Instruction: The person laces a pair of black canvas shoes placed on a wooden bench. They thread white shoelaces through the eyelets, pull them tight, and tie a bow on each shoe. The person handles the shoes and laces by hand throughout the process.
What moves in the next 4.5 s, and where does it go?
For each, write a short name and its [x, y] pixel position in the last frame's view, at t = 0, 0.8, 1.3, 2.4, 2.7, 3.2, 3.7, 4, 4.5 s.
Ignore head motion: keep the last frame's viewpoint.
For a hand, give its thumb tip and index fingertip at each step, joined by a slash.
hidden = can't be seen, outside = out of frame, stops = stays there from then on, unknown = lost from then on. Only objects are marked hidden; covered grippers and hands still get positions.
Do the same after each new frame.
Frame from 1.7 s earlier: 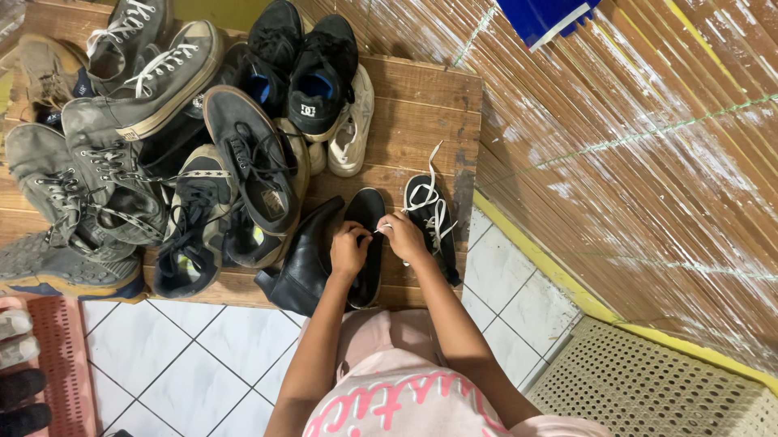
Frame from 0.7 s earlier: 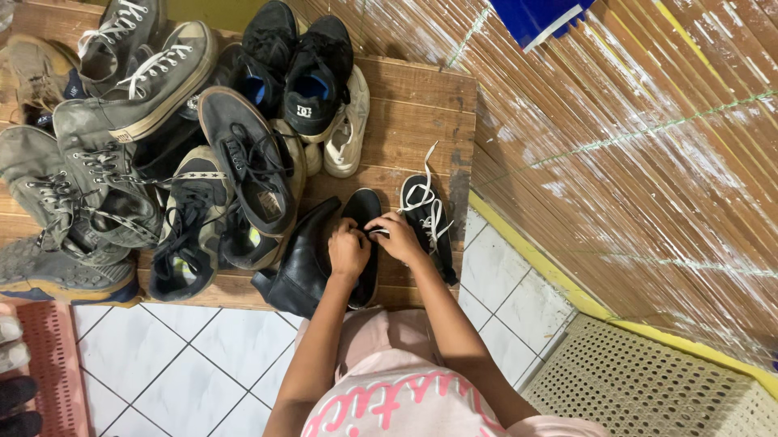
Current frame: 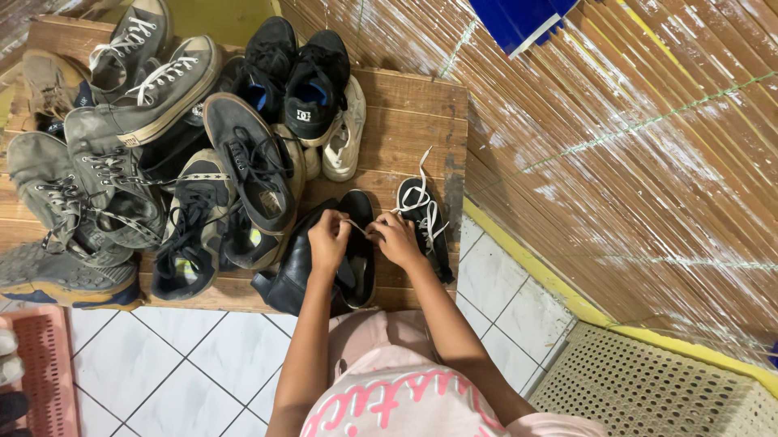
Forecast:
white shoelace: [368, 234] [333, 232] [358, 248] [383, 238] [394, 229] [403, 216] stops
left hand: [346, 220]/[342, 218] [214, 215]/[212, 213] [233, 205]/[231, 201] [364, 217]/[365, 212] [350, 227]/[349, 224] [368, 252]/[356, 240] [359, 246]/[354, 245] stops
right hand: [373, 239]/[370, 229] [380, 241]/[381, 237] [440, 205]/[441, 202] [400, 208]/[403, 204] [412, 196]/[418, 192] [358, 224]/[359, 221] [367, 231]/[365, 229] stops

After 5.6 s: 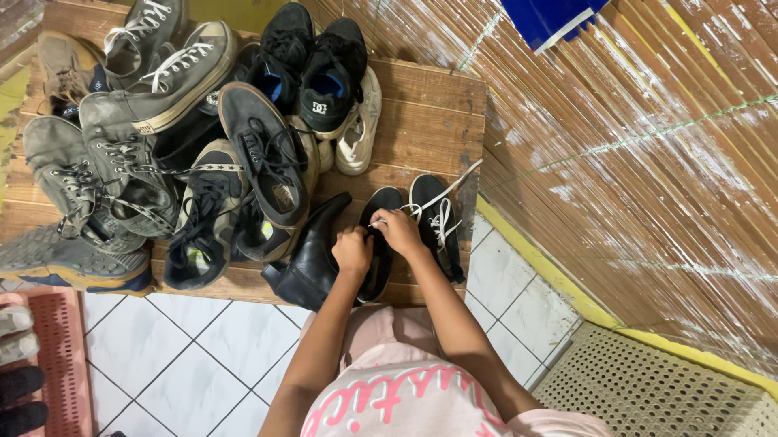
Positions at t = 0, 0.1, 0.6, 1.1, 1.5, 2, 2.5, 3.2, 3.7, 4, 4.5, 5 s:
white shoelace: [412, 210] [411, 209] [412, 208] [412, 208] [411, 209] [410, 209] [411, 210] [409, 210] [409, 208] [408, 209] [407, 208] [378, 232]
left hand: [371, 238]/[365, 234] [370, 236]/[366, 234] [363, 232]/[362, 232] [365, 233]/[364, 232] [364, 231]/[363, 231] [364, 230]/[360, 232] [363, 232]/[357, 234] [355, 234]/[357, 233] [362, 231]/[357, 234] [365, 232]/[359, 233] [353, 233]/[355, 230] [334, 201]/[337, 200]

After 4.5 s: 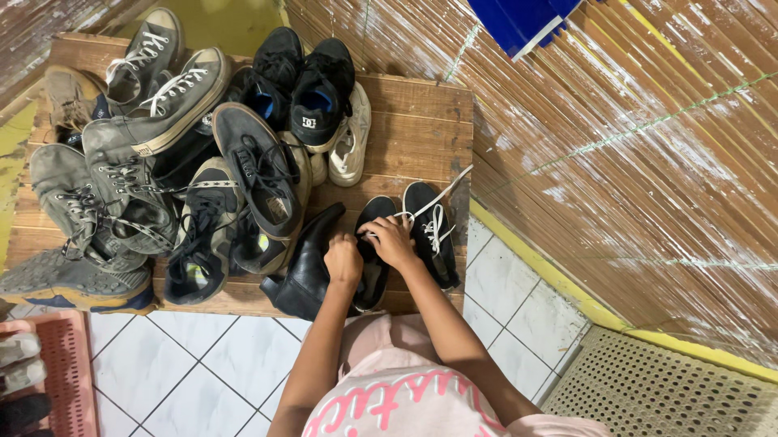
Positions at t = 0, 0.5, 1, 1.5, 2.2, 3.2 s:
white shoelace: [404, 217] [373, 240] [377, 243] [381, 232] [355, 240] [386, 223]
left hand: [352, 244]/[354, 241] [329, 211]/[332, 210] [320, 213]/[321, 211] [350, 242]/[345, 244] [309, 197]/[316, 200] [384, 233]/[384, 227]
right hand: [367, 239]/[363, 234] [362, 242]/[364, 239] [381, 232]/[381, 227] [360, 254]/[359, 241] [359, 246]/[361, 242] [390, 218]/[385, 219]

